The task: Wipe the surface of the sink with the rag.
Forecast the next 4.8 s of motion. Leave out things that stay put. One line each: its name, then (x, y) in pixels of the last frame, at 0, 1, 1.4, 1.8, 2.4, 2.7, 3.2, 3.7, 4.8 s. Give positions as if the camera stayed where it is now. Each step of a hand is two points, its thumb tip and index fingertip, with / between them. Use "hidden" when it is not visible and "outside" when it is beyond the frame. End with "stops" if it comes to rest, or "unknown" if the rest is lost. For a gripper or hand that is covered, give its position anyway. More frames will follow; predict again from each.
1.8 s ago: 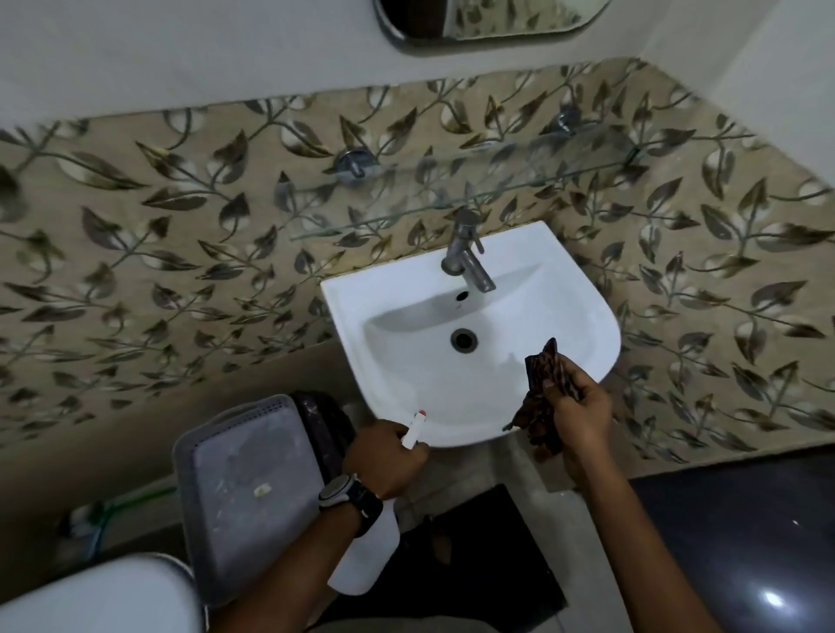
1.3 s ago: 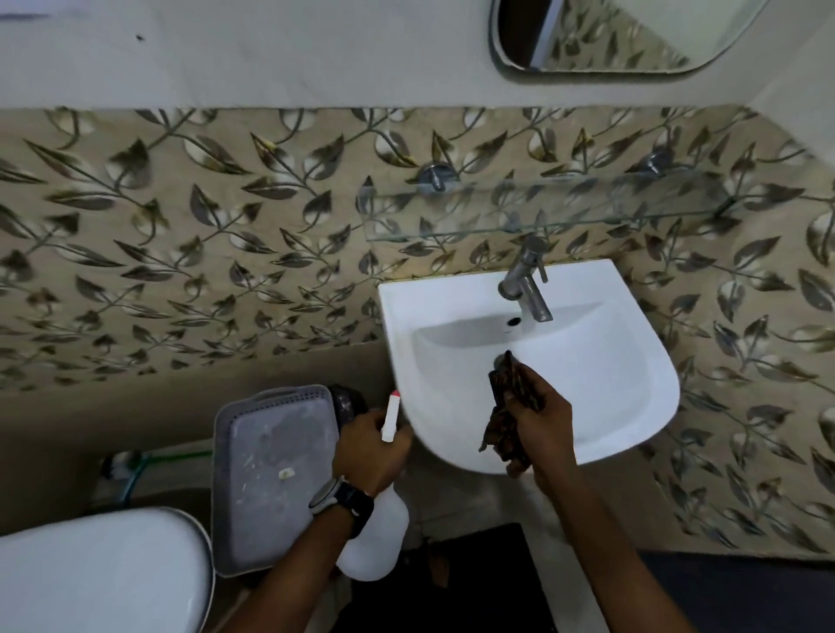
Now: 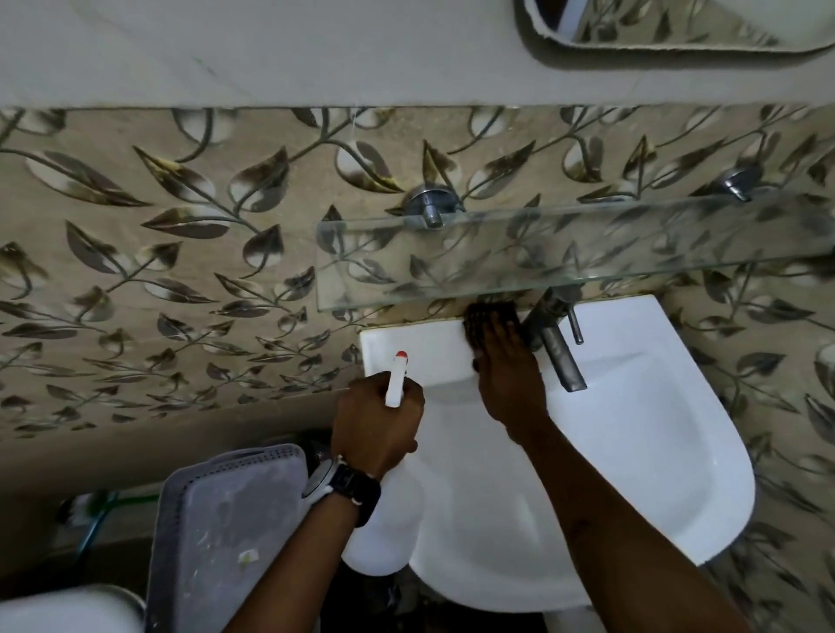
dark striped rag: (491, 326) (538, 368) (584, 311) (651, 312) (699, 394) (730, 472) (545, 567) (426, 526) (427, 313)
white spray bottle with red nozzle: (388, 480) (443, 462) (470, 457) (486, 459) (482, 503) (476, 565) (372, 601) (322, 595) (322, 575)
left hand: (414, 379)/(414, 404) (480, 377)/(478, 398) (499, 373)/(498, 396) (518, 378)/(526, 394) (530, 410)/(521, 424) (529, 465)/(528, 485) (427, 483)/(438, 505) (365, 476)/(362, 504) (355, 458)/(355, 485)
right hand: (486, 357)/(485, 326) (569, 391)/(544, 355) (562, 348)/(570, 303) (644, 337)/(643, 322) (697, 423)/(690, 399) (714, 498)/(714, 472) (525, 610)/(524, 565) (403, 587)/(411, 535) (439, 356)/(425, 309)

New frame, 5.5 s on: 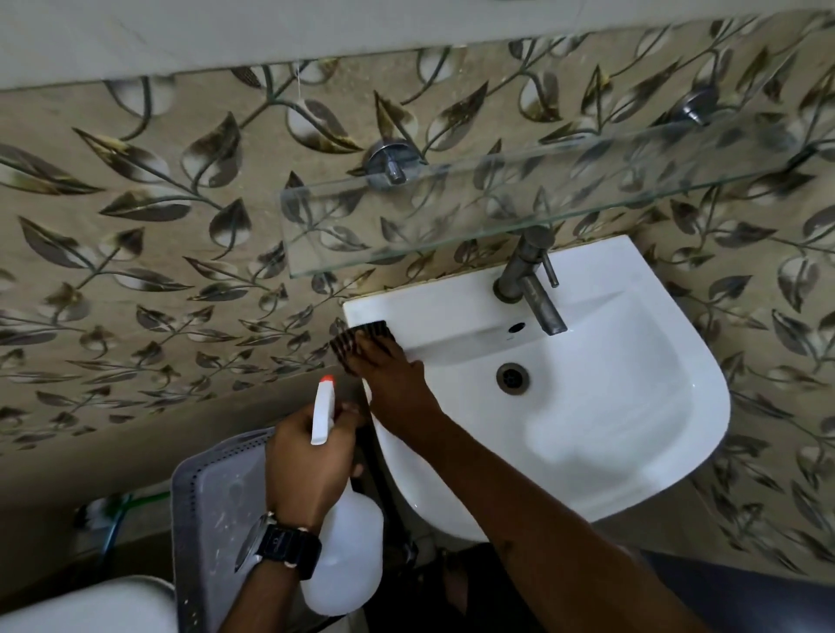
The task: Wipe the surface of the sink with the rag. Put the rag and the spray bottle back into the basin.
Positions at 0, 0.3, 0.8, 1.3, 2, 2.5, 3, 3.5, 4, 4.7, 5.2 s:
dark striped rag: (361, 343) (405, 457) (567, 516) (687, 445) (634, 273) (553, 268) (556, 298) (473, 330) (568, 337) (285, 495) (241, 502)
white spray bottle with red nozzle: (338, 513) (353, 519) (415, 551) (511, 534) (493, 472) (476, 468) (464, 490) (429, 497) (428, 458) outside outside
left hand: (347, 408)/(351, 443) (367, 412)/(375, 444) (444, 427)/(463, 451) (542, 426)/(555, 445) (512, 384)/(525, 391) (498, 383)/(510, 388) (473, 401)/(507, 399) (446, 405)/(465, 415) (443, 319)/(453, 338) (107, 575)/(95, 589) (171, 597)/outside
right hand: (378, 382)/(346, 347) (398, 520)/(384, 477) (590, 562)/(553, 536) (725, 507)/(681, 456) (654, 299)/(639, 269) (546, 294)/(539, 277) (548, 341)/(549, 302) (485, 344)/(475, 306) (588, 324)/(578, 292) (279, 486)/(253, 452) (239, 506)/(224, 497)

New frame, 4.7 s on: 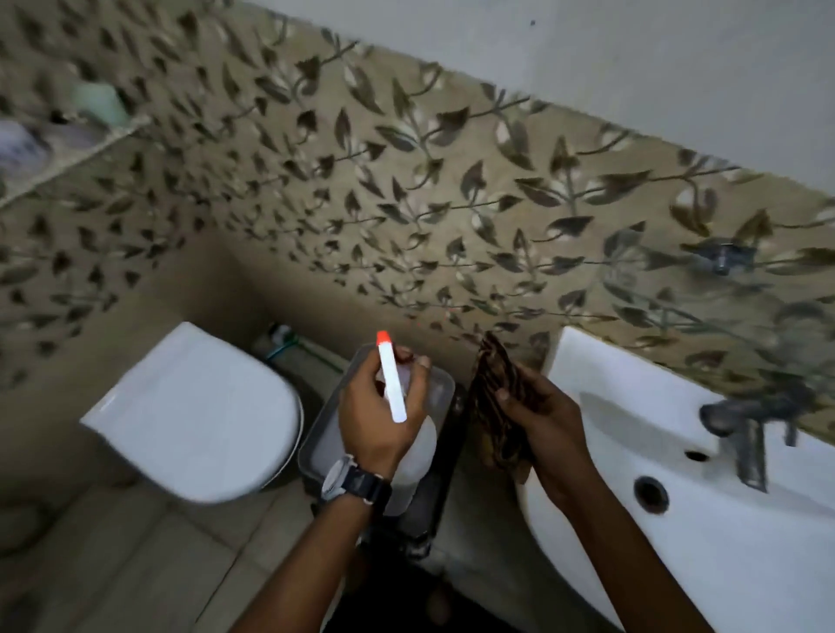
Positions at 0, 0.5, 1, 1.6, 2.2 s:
dark striped rag: (500, 402) (409, 392) (384, 385) stops
white spray bottle with red nozzle: (403, 424) (335, 443) (347, 442) (355, 452) (348, 449)
left hand: (421, 358)/(409, 359) (362, 405)/(334, 410) (369, 407)/(343, 419) (377, 430)/(349, 435) (374, 450)/(316, 425)
right hand: (499, 395)/(504, 364) (407, 394)/(402, 381) (404, 400)/(386, 387) (398, 408)/(391, 397) (405, 411)/(395, 385)

